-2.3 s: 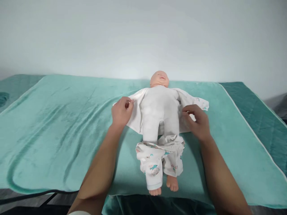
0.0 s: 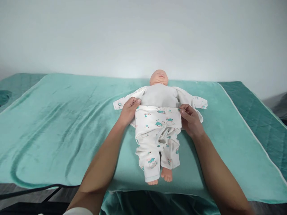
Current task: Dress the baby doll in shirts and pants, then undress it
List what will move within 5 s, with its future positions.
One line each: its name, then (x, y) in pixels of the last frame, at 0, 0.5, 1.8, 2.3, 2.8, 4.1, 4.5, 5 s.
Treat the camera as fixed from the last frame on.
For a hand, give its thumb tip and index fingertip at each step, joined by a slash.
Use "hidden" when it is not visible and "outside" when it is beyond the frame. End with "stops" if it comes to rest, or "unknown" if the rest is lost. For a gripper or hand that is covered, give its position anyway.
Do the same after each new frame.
left hand: (140, 100)/(138, 106) (144, 103)/(141, 108) (145, 111)/(145, 110) (144, 111)/(145, 105) (149, 110)/(149, 105) (145, 105)/(143, 105) (146, 106)/(144, 103) (147, 103)/(146, 100)
right hand: (180, 110)/(181, 110) (175, 112)/(177, 110) (171, 117)/(175, 109) (174, 114)/(176, 107) (176, 115)/(175, 112) (174, 113)/(174, 109) (169, 114)/(170, 109) (173, 111)/(169, 107)

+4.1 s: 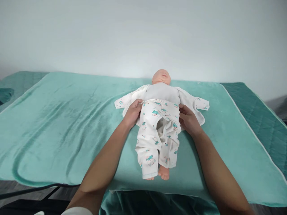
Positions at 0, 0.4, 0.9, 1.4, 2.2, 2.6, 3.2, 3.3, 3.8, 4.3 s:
left hand: (147, 104)/(145, 105) (147, 106)/(145, 103) (149, 103)/(148, 100) (147, 105)/(146, 100) (145, 101)/(146, 101) (146, 99)/(146, 99) (155, 104)/(153, 105) (155, 103)/(153, 105) (153, 91)/(150, 94) (151, 91)/(149, 94)
right hand: (176, 113)/(176, 110) (171, 114)/(172, 109) (175, 112)/(171, 107) (175, 110)/(173, 107) (177, 109)/(178, 106) (180, 105)/(181, 104) (166, 113)/(172, 109) (166, 111)/(172, 111) (165, 91)/(170, 93) (165, 90)/(169, 93)

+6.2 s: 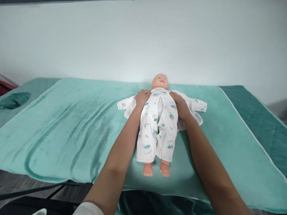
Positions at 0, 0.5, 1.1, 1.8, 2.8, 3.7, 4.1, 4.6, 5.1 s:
white printed baby pants: (158, 124) (158, 124) (158, 124) (157, 123) (159, 123) (160, 122) (161, 122) (162, 123) (164, 123)
left hand: (149, 92)/(151, 91) (145, 98)/(149, 94) (148, 108)/(149, 106) (149, 105)/(150, 104) (150, 106)/(152, 104) (152, 108)/(152, 103) (154, 109)/(154, 105) (152, 108)/(152, 103) (153, 111)/(154, 103)
right hand: (170, 100)/(167, 94) (175, 105)/(171, 104) (172, 109)/(172, 111) (171, 112)/(167, 109) (170, 112)/(169, 107) (172, 107)/(172, 107) (171, 107)/(171, 109) (171, 107)/(170, 101) (172, 107)/(171, 102)

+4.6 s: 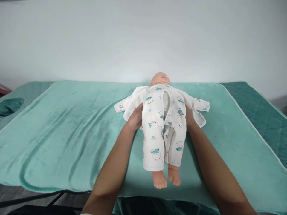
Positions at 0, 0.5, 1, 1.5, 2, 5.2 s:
white printed baby pants: (164, 125) (165, 126) (167, 128) (168, 132) (167, 132) (167, 134)
right hand: (173, 108)/(171, 102) (174, 108)/(172, 102) (175, 106)/(173, 103) (174, 106)/(172, 104) (175, 105)/(172, 103) (177, 108)/(176, 107)

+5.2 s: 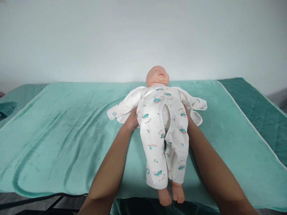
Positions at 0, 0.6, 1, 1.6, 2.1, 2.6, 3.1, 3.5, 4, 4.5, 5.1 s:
baby doll: (157, 78) (159, 77) (157, 78) (156, 79) (155, 83) stops
white printed baby pants: (163, 134) (165, 134) (163, 134) (161, 133) (160, 131) (159, 131) (159, 131) (160, 129) (159, 129) (160, 133) (159, 136)
left hand: (151, 112)/(150, 104) (150, 114)/(150, 110) (148, 109)/(148, 105) (148, 108)/(150, 106) (139, 108)/(143, 105) (141, 98)/(142, 99) (148, 93)/(147, 96) (146, 90)/(144, 94) (139, 104)/(142, 102) (145, 167)/(146, 160) (144, 194)/(151, 198)
right hand: (172, 107)/(172, 106) (174, 106)/(172, 104) (172, 104)/(171, 105) (170, 106)/(169, 107) (178, 101)/(175, 100) (175, 101)/(172, 97) (163, 94)/(166, 95) (163, 89)/(165, 92) (175, 101)/(172, 97) (179, 178)/(180, 168) (177, 170)/(172, 167)

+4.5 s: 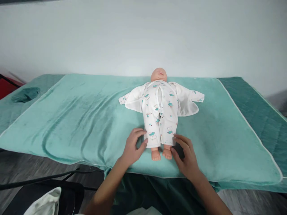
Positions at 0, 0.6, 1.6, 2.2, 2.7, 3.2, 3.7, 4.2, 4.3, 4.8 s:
white baby shirt: (184, 99) (184, 99) (184, 99) (184, 99) (185, 97) (184, 97) (184, 99) (185, 99) (184, 101) (180, 89)
left hand: (146, 139)/(147, 133) (144, 156)/(150, 156) (147, 156)/(151, 154) (143, 118)/(147, 113) (149, 111)/(150, 111) unknown
right hand: (173, 149)/(174, 139) (172, 144)/(168, 140) (175, 155)/(172, 153) (176, 119)/(172, 113) (168, 115)/(165, 109) (164, 121)/(161, 117) (175, 123)/(173, 127) (184, 114)/(183, 118) (190, 108)/(190, 109) (179, 100)/(180, 101)

